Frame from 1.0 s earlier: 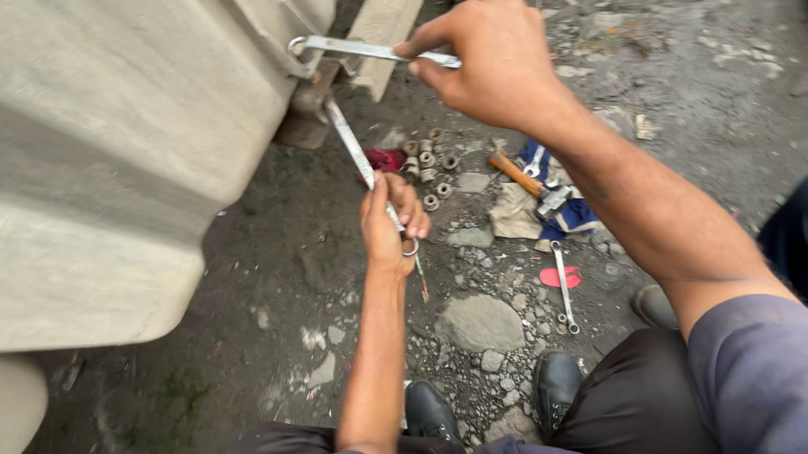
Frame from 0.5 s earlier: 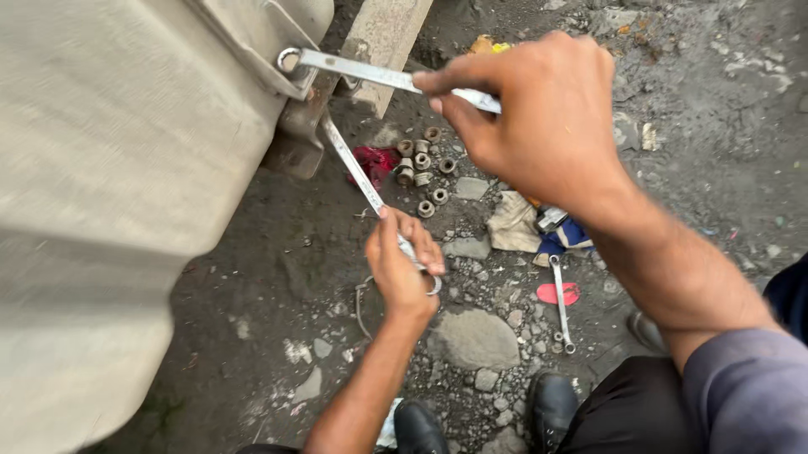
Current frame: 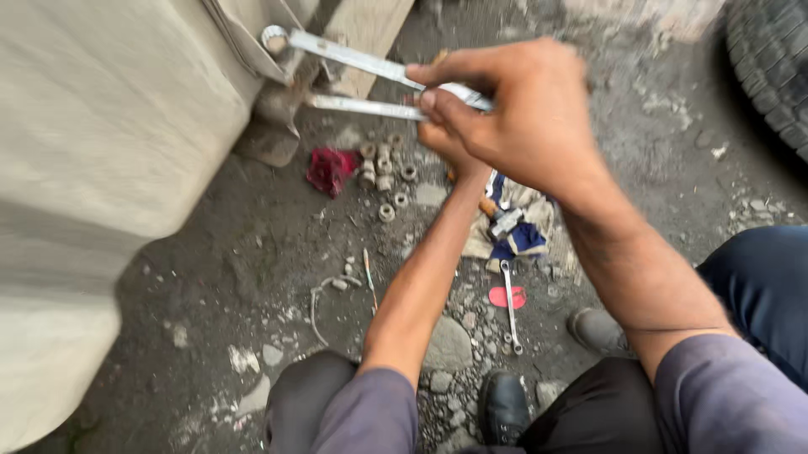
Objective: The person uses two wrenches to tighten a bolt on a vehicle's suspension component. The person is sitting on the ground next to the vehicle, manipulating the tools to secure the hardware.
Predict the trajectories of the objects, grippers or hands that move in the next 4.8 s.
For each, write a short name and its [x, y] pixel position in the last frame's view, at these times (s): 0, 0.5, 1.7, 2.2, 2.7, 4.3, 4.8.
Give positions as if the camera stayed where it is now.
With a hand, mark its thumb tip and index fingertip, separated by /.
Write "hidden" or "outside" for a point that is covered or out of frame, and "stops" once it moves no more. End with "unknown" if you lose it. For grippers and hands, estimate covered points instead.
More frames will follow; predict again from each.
silver double-ended ring wrench: [394, 111] [387, 121] [353, 186] [330, 204] [340, 199] [373, 155] [339, 196]
silver double-ended ring wrench: [376, 67] [366, 70] hidden hidden [345, 50] [361, 54] [368, 56]
left hand: [422, 117]/[453, 97] [410, 114]/[438, 127] [356, 198]/[393, 215] [327, 216]/[362, 237] [345, 209]/[373, 229] [391, 157]/[422, 171] [343, 203]/[368, 225]

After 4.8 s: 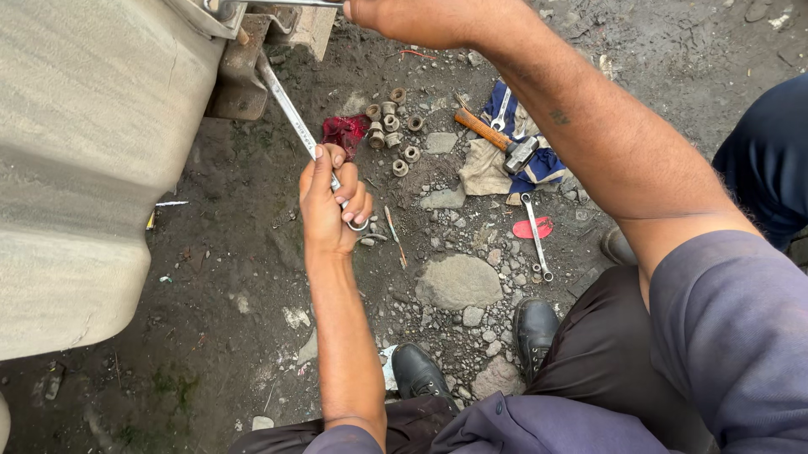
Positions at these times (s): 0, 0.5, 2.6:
silver double-ended ring wrench: [308, 140] [321, 133] [325, 131]
silver double-ended ring wrench: [288, 6] [289, 4] [306, 5]
left hand: [313, 146]/[340, 162] [331, 143]/[360, 160] [334, 142]/[363, 157]

